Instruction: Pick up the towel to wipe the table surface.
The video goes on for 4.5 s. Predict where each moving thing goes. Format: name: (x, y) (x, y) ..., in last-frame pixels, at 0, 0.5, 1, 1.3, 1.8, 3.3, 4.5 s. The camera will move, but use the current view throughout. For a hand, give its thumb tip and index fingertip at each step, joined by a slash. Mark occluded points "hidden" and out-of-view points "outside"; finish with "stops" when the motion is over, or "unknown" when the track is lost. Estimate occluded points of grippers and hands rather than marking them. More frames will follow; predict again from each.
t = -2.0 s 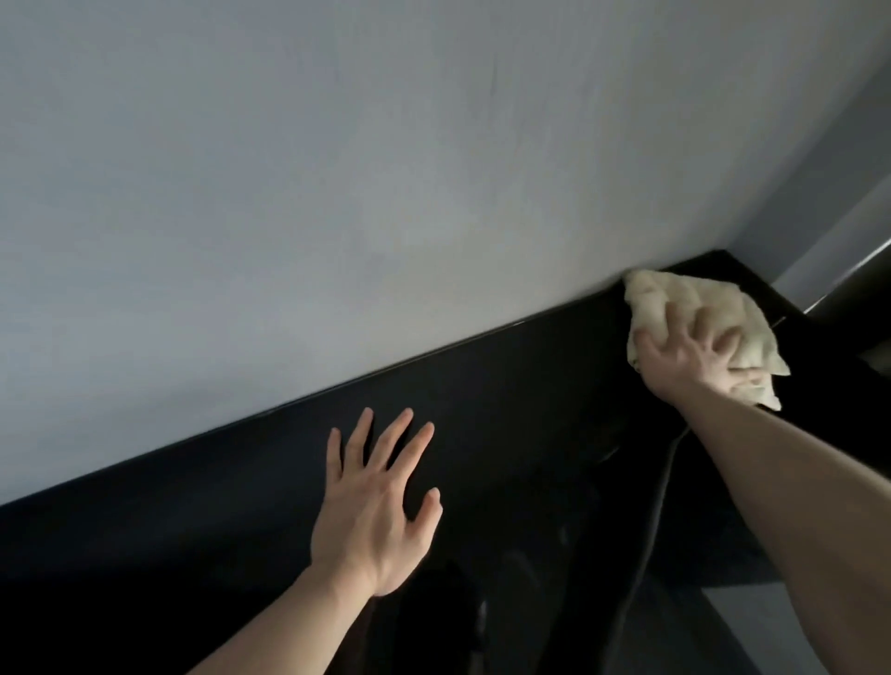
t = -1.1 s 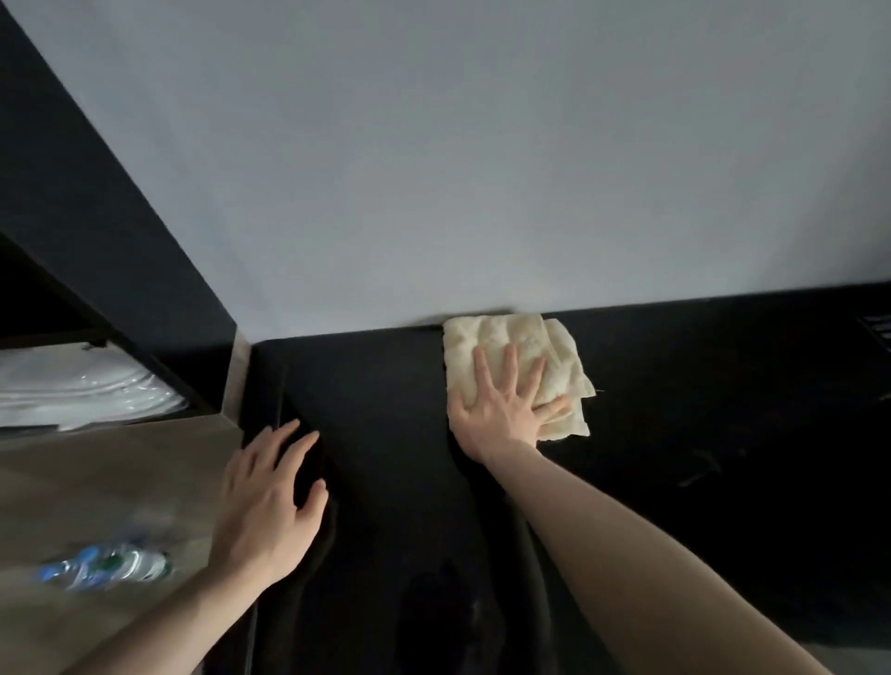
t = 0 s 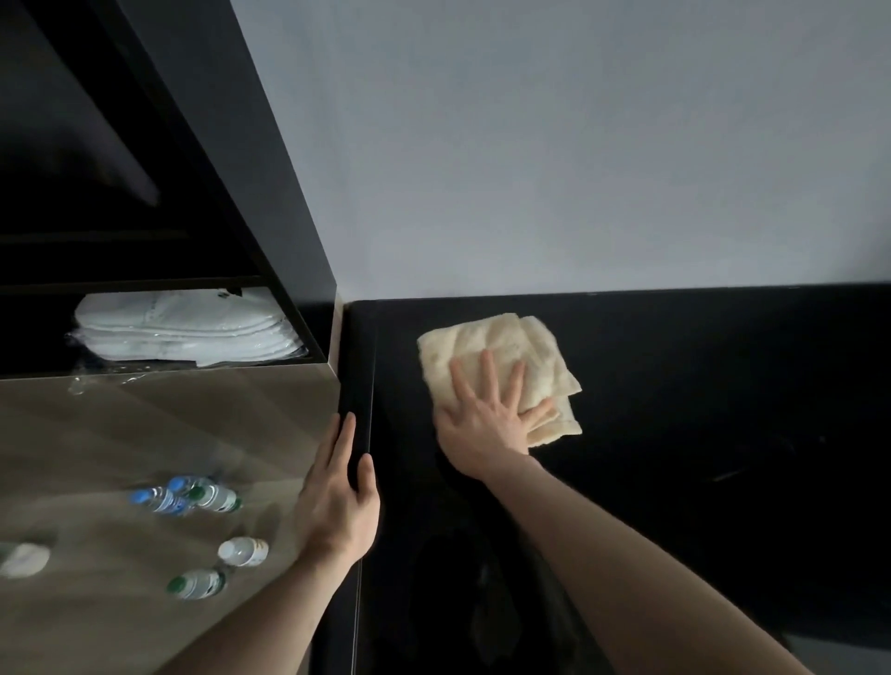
folded cream towel: (497, 379) (580, 448) (794, 461) outside outside outside outside
left hand: (360, 455)/(346, 414) (412, 465)/(408, 424) (640, 473)/(634, 431) (746, 455)/(736, 410) (856, 427)/(830, 380) (849, 427)/(822, 383) (812, 425)/(810, 399)
right hand: (439, 403)/(450, 356) (537, 486)/(543, 428) (741, 474)/(754, 426) (860, 456)/(880, 418) outside outside outside

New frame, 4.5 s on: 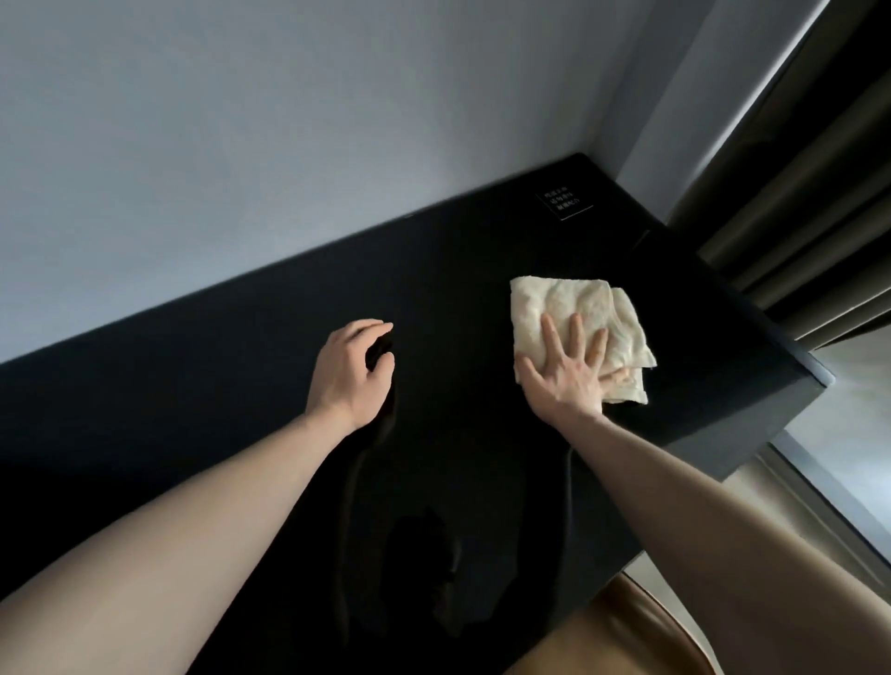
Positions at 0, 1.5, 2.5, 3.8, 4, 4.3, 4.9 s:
folded cream towel: (579, 338) outside (641, 433) (745, 386) (760, 373) (727, 405) (498, 594)
left hand: (387, 353)/(390, 327) outside (452, 511)/(432, 434) (506, 457)/(479, 403) (505, 457)/(477, 404) (499, 463)/(478, 409) outside/(293, 654)
right hand: (520, 354)/(546, 315) outside (582, 457)/(615, 408) (686, 408)/(716, 372) (695, 383)/(729, 352) (660, 428)/(695, 389) (424, 639)/(466, 556)

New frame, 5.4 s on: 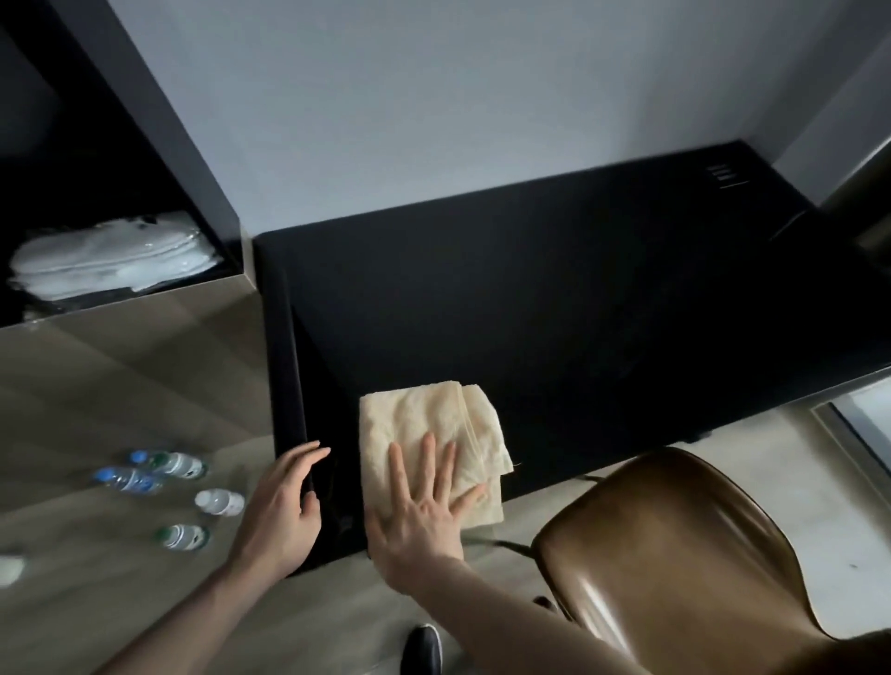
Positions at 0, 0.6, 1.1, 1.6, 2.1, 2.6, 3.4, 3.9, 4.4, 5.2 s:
folded cream towel: (432, 454) (378, 458) (405, 387) (588, 339) (688, 300) (755, 256) outside (848, 346) (707, 375) (381, 458)
left hand: (305, 499)/(328, 451) (424, 493)/(388, 424) (455, 404)/(422, 360) (632, 363)/(611, 311) (730, 325)/(712, 279) (795, 279)/(785, 242) outside (861, 382)/outside (722, 414)/(740, 371) (408, 500)/(391, 438)
right hand: (377, 501)/(401, 438) (536, 470)/(549, 417) (598, 441)/(609, 395) (723, 394)/(742, 364) (810, 350)/(838, 335) (845, 333)/(869, 322) (885, 382)/outside outside (807, 378)/(822, 355) (550, 448)/(563, 406)

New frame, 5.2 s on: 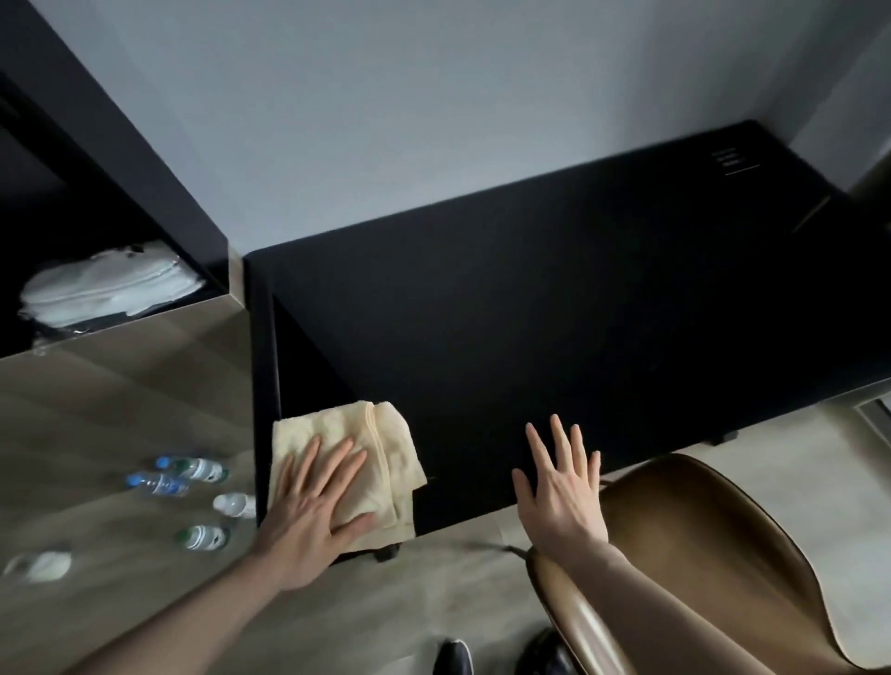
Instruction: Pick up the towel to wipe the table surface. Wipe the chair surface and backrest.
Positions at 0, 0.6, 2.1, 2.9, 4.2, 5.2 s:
folded cream towel: (345, 475) (315, 386) (535, 457) (553, 452) (523, 650) outside
left hand: (370, 518)/(358, 455) (348, 400)/(328, 358) (316, 507)/(265, 471) (318, 507)/(270, 469) (409, 652)/(383, 581) outside
right hand: (515, 464)/(531, 420) (488, 485)/(517, 435) (487, 458)/(517, 406) (494, 461)/(529, 409) (527, 645)/(513, 633) outside

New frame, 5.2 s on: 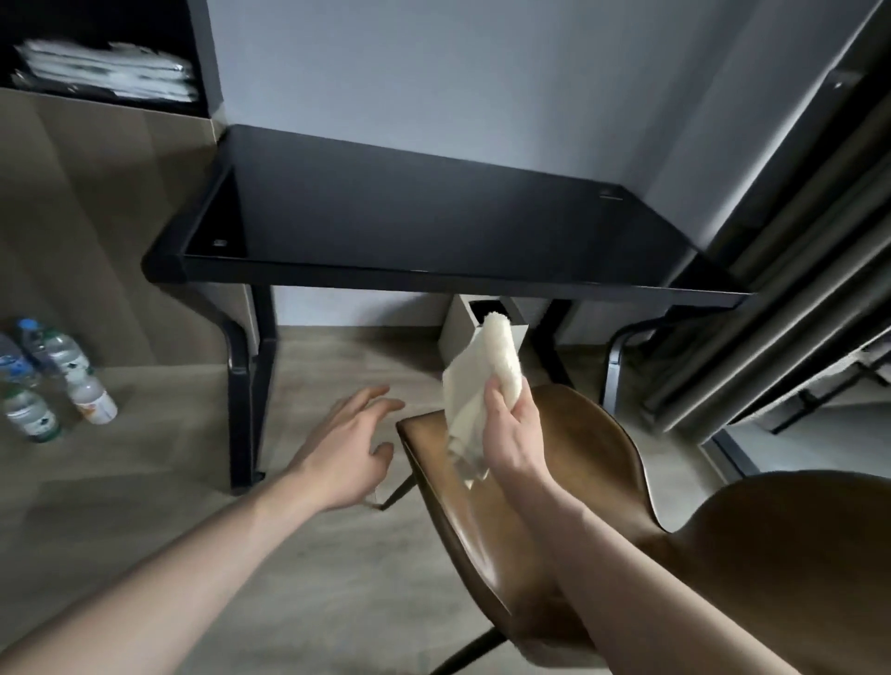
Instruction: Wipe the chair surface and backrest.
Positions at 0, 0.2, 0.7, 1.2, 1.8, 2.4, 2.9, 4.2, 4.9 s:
folded cream towel: (480, 394) (531, 423) (682, 498) (681, 502) (484, 476) (554, 504) (600, 451) (571, 495) (502, 474)
left hand: (390, 441)/(403, 395) (432, 524)/(446, 466) (481, 623)/(492, 586) (424, 502)/(425, 493) (401, 441)/(403, 431) (461, 454)/(424, 419) (466, 455)/(436, 414) (464, 456)/(432, 418) (452, 470)/(416, 419)
right hand: (495, 375)/(488, 368) (565, 396)/(559, 379) (730, 468)/(701, 438) (676, 426)/(659, 442) (446, 464)/(459, 446) (504, 488)/(544, 477) (553, 435)/(582, 427) (529, 484)/(559, 471) (466, 476)/(477, 448)

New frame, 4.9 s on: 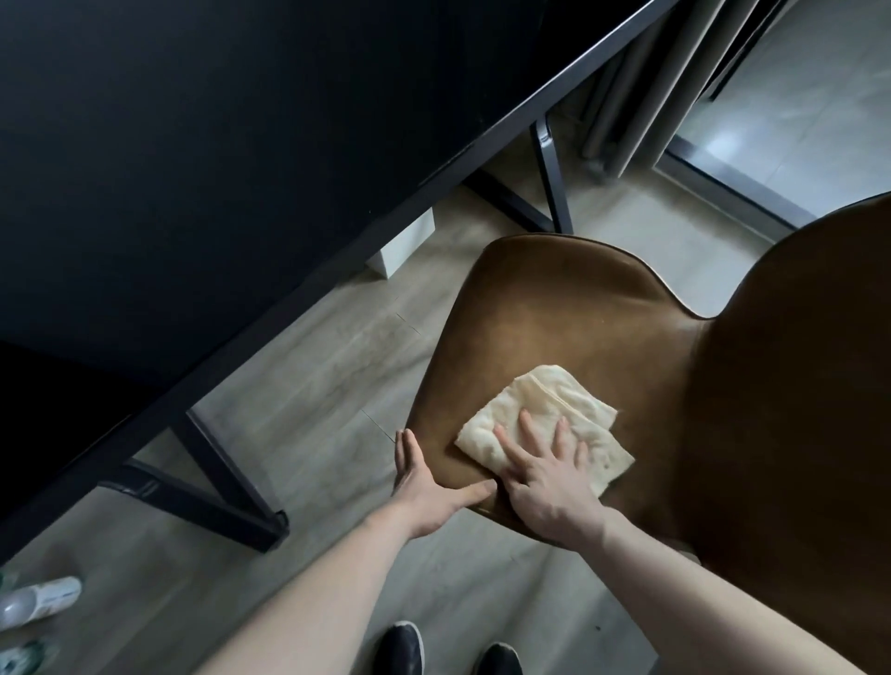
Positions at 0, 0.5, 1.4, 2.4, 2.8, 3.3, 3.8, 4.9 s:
folded cream towel: (544, 436) (516, 368) (510, 410) (579, 347) (634, 341) (524, 267) (620, 358) (602, 362)
left hand: (495, 486)/(402, 428) (491, 481)/(398, 423) (497, 486)/(401, 423) (499, 485)/(404, 421) (511, 485)/(426, 404) (517, 456)/(418, 386) stops
right hand: (509, 470)/(496, 419) (484, 411)/(470, 362) (489, 460)/(468, 413) (555, 388)/(550, 347) (590, 361)/(599, 311) (482, 298)/(477, 258) (581, 390)/(582, 348) (556, 390)/(557, 347)

